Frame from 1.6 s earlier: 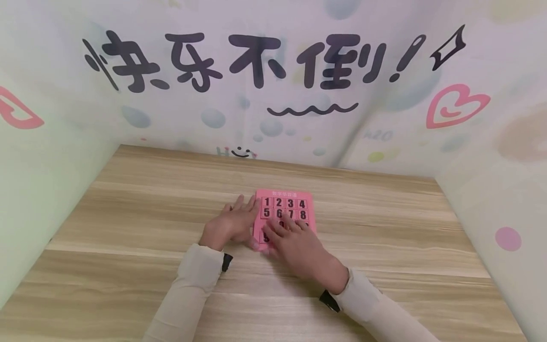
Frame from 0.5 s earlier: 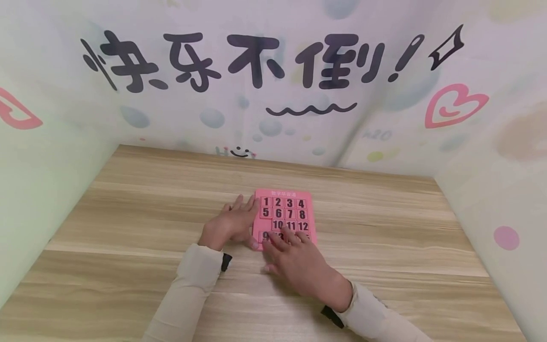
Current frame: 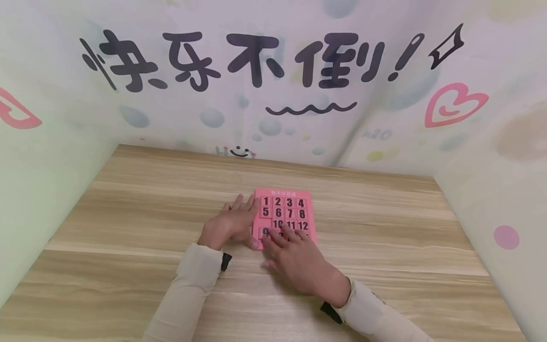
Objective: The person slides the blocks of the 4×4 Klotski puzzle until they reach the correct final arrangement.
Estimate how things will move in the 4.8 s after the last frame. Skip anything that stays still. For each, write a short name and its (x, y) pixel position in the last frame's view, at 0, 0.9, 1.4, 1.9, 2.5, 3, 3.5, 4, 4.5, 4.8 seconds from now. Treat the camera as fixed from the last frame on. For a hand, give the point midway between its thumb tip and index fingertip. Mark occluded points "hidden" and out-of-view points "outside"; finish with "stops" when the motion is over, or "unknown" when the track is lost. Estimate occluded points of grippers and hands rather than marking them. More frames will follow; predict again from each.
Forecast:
right hand: (262, 250) (262, 244) (262, 242) (262, 241) (268, 248) (276, 252) (276, 254) (274, 254) (270, 255) (268, 255)

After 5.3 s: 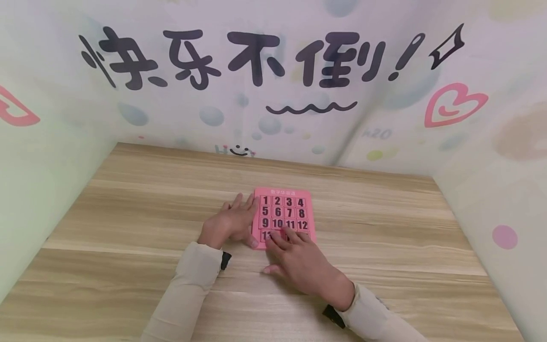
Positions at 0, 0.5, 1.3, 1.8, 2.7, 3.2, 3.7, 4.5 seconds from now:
pink number 14 tile: hidden hidden hidden (290, 237) (287, 236) (284, 236) (280, 236) (277, 235)
right hand: (264, 255) (260, 255) (272, 245) (290, 252) (287, 254) (283, 255) (279, 256) (278, 253)

